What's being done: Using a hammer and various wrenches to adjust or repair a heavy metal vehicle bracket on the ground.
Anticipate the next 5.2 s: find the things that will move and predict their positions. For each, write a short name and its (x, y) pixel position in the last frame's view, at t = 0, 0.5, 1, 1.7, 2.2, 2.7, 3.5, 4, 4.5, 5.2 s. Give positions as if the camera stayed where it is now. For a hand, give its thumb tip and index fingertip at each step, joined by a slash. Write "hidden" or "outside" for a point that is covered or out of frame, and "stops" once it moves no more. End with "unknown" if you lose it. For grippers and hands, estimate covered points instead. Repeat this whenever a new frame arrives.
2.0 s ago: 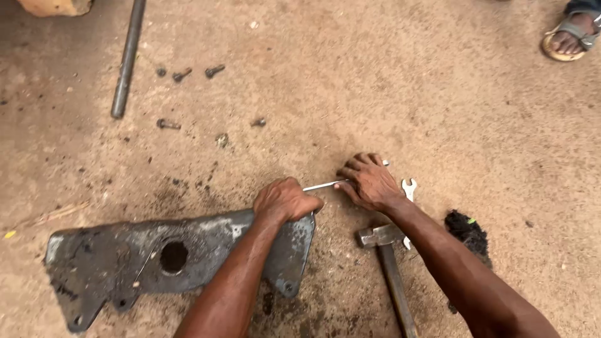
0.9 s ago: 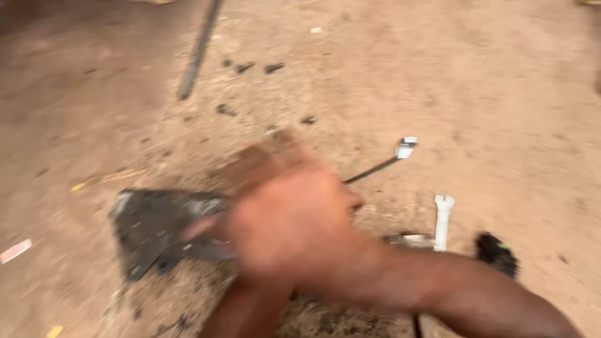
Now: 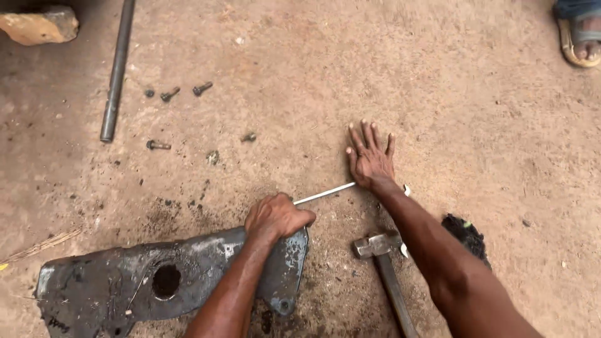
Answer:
long silver offset ring wrench: (336, 190) (331, 181) (316, 169) (335, 185) (330, 184) (328, 181) (312, 175) (314, 164) (313, 163) (340, 173)
left hand: (297, 221)/(281, 225) (304, 214)/(290, 215) (319, 208)/(295, 212) (305, 213)/(285, 219) (301, 214)/(285, 219) (297, 210)/(286, 213) (310, 203)/(288, 207) (306, 202)/(287, 210) (307, 203)/(286, 208) (311, 202)/(299, 204)
right hand: (344, 146)/(353, 123) (332, 183)/(330, 175) (311, 177)/(328, 180) (343, 132)/(350, 130) (340, 137)/(356, 108) (322, 183)/(323, 179) (297, 188)/(314, 193) (284, 129)/(316, 143) (308, 116)/(318, 101) (412, 125)/(423, 107)

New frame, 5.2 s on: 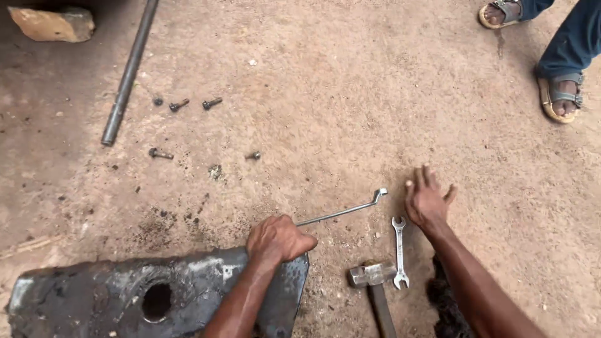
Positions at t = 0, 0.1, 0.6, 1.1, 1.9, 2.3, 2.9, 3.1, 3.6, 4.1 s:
long silver offset ring wrench: (338, 214) (351, 208) (338, 220) (336, 206) (324, 209) (336, 202) (332, 223) (335, 217) (333, 208) (317, 200)
left hand: (306, 240)/(293, 241) (309, 242)/(293, 243) (306, 244)/(291, 248) (302, 239)/(291, 240) (308, 227)/(290, 236) (303, 238)/(285, 244) (303, 241)/(287, 245) (300, 241)/(287, 241) (303, 237)/(290, 239) (310, 233)/(289, 239)
right hand: (408, 175)/(418, 159) (412, 157)/(428, 140) (352, 181)/(364, 159) (338, 208)/(337, 202) (291, 219)/(302, 218) (325, 178)/(329, 178) (352, 170)/(363, 150) (345, 187)/(352, 170) (330, 208)/(332, 205) (310, 203)/(325, 208)

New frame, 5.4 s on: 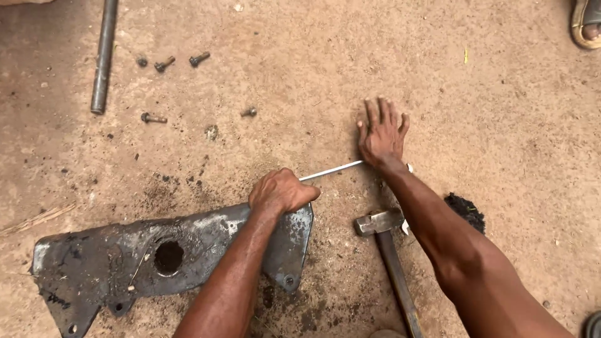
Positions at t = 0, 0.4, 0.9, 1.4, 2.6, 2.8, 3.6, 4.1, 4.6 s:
long silver offset ring wrench: (342, 168) (340, 157) (328, 166) (316, 157) (296, 146) (303, 154) (327, 165) (329, 167) (303, 160)
left hand: (311, 196)/(295, 200) (311, 191)/(297, 194) (317, 188)/(293, 194) (313, 188)/(289, 195) (286, 185)/(280, 195) (297, 182)/(291, 192) (303, 198)/(279, 187) (309, 190)/(289, 203) (304, 186)/(283, 198)
right hand: (360, 121)/(371, 100) (334, 163)/(332, 157) (312, 169)/(332, 169) (309, 165)/(329, 159) (299, 166)/(309, 155) (303, 170)/(311, 159) (322, 139)/(316, 116) (343, 163)/(333, 160) (301, 170)/(318, 164)

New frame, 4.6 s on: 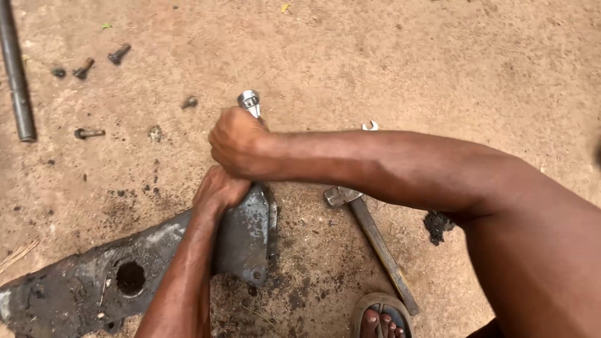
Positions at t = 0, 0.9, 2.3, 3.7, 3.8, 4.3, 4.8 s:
long silver offset ring wrench: (242, 141) (284, 149) (263, 144) (254, 136) (255, 134) (279, 139) (293, 135)
left hand: (259, 165)/(242, 180) (229, 156)/(235, 168) (211, 165)/(214, 156) (262, 204)/(232, 191) (263, 204)/(233, 191) (263, 199)/(234, 195) (268, 200)/(240, 193)
right hand: (243, 152)/(260, 142) (287, 152)/(276, 139) (257, 152)/(276, 149) (241, 151)/(259, 144) (239, 153)/(251, 146) (264, 150)/(276, 150) (275, 145)/(269, 145)

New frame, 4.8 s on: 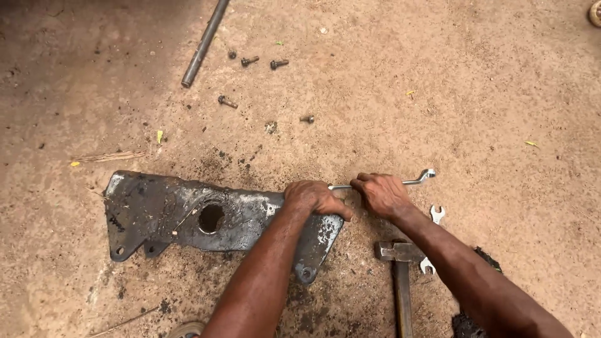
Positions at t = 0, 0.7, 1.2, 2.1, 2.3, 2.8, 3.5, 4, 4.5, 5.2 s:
long silver offset ring wrench: (380, 184) (369, 169) (373, 182) (329, 166) (336, 160) (365, 177) (379, 184) (367, 176) (381, 180) (380, 187)
left hand: (351, 218)/(321, 203) (354, 219)/(321, 200) (352, 217)/(322, 209) (353, 215)/(326, 201) (353, 216)/(327, 197) (355, 219)/(326, 189) (353, 218)/(328, 183) (356, 219)/(326, 185) (354, 216)/(329, 183) (354, 215)/(330, 187)
right hand: (363, 183)/(355, 181) (345, 181)/(363, 183) (374, 182)/(391, 186) (330, 178)/(353, 182) (333, 169)/(357, 173) (363, 178)/(379, 177) (390, 184)/(385, 180) (370, 175)/(385, 179) (388, 178)/(385, 179) (390, 191)/(381, 188)

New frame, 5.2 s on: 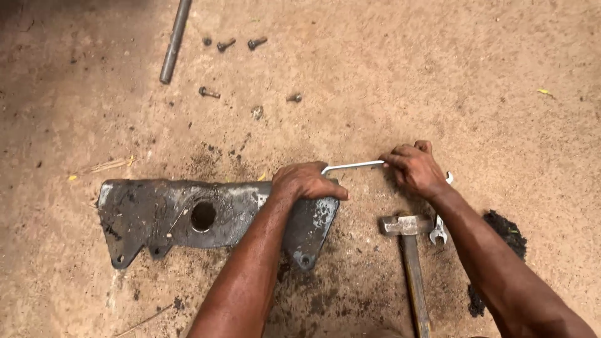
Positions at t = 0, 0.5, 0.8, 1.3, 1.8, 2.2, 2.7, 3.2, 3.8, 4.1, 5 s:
long silver offset ring wrench: (374, 163) (367, 150) (335, 145) (368, 161) (355, 149) (372, 167) (377, 154) (374, 149) (375, 166) (380, 150) (373, 161)
right hand: (385, 166)/(375, 164) (373, 147)/(374, 149) (337, 152)/(358, 153) (384, 162)/(378, 155) (361, 141)/(369, 144) (374, 169)/(375, 160) (351, 161)/(350, 157) (349, 158)/(348, 151) (338, 173)/(335, 165) (338, 167)/(335, 156) (349, 160)/(344, 159)

